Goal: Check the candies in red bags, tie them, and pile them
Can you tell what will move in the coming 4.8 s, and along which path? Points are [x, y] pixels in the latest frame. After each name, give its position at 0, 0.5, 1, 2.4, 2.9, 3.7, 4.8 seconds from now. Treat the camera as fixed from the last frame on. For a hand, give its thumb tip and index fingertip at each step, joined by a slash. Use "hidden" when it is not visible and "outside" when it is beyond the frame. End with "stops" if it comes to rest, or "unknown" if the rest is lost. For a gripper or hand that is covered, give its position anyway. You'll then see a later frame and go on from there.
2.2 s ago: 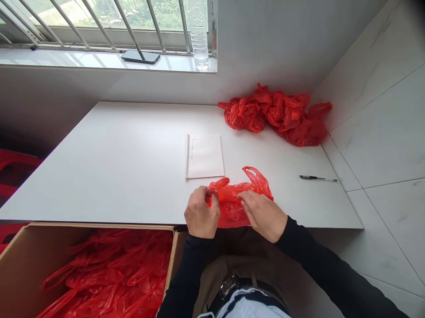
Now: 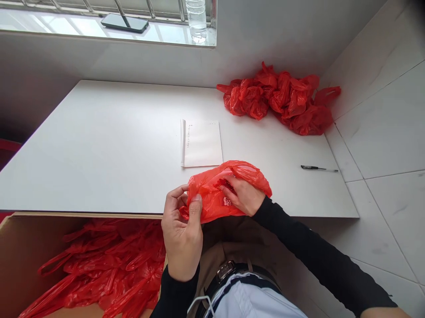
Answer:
dark red candy packet with white print: [227, 201] [229, 201] [229, 201] [229, 201] [229, 201] [228, 201] [226, 192]
right hand: [223, 186]/[221, 184] [230, 178]/[233, 189] [226, 180]/[232, 192] [226, 189]/[227, 187] [226, 186]/[230, 188] [234, 201]/[228, 192] [228, 198]/[225, 191]

